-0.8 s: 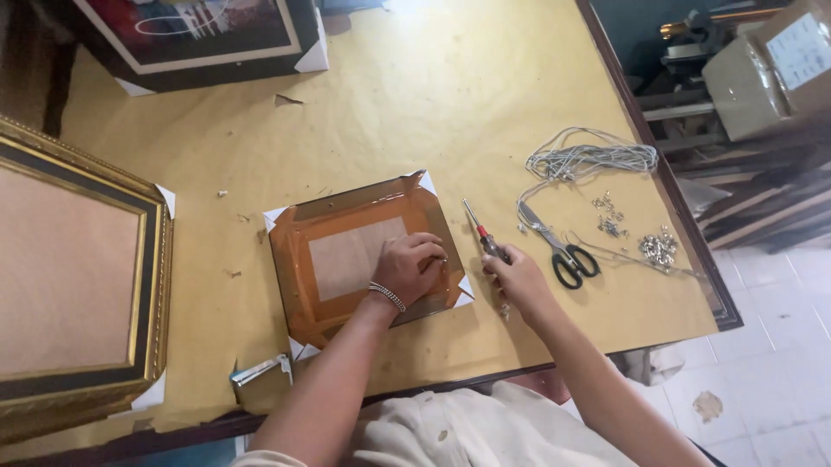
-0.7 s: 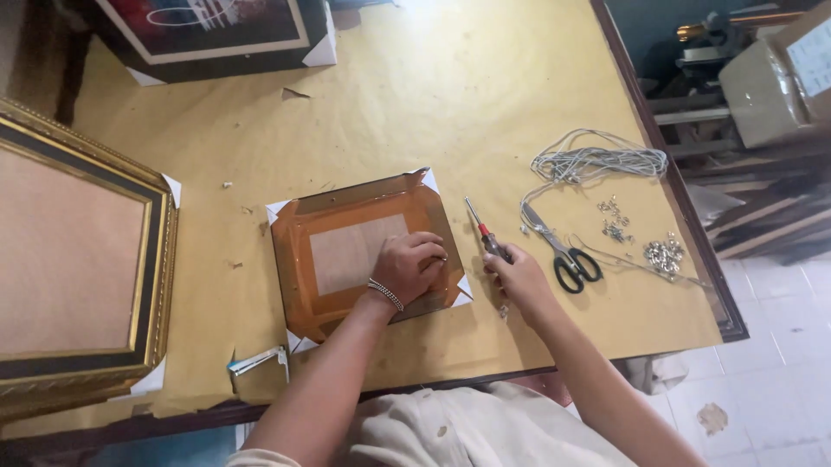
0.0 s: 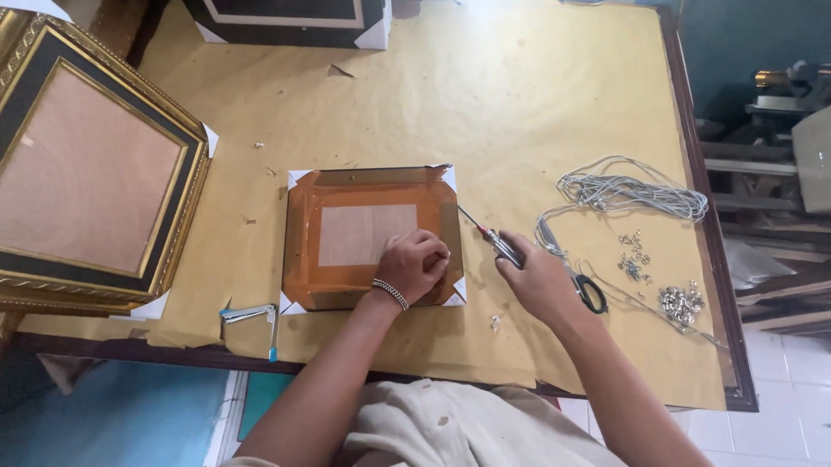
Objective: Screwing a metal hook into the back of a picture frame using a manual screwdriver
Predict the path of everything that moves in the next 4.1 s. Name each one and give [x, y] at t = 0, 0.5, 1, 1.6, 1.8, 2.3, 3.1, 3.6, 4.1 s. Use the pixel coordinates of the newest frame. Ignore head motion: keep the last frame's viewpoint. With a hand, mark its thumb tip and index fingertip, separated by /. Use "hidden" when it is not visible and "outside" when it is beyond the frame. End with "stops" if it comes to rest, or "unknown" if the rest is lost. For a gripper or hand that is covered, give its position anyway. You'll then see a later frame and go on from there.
screwdriver with red collar: [493, 239] [465, 262] [441, 267] [422, 262] [423, 260] [446, 249] [441, 251] [442, 255] [458, 243]
right hand: [499, 261]/[499, 233] [482, 278]/[479, 254] [444, 282]/[454, 259] [421, 272]/[431, 253] [424, 271]/[432, 254] [447, 255]/[449, 243] [452, 247]/[452, 259] [451, 251]/[457, 253] [458, 226]/[463, 241]

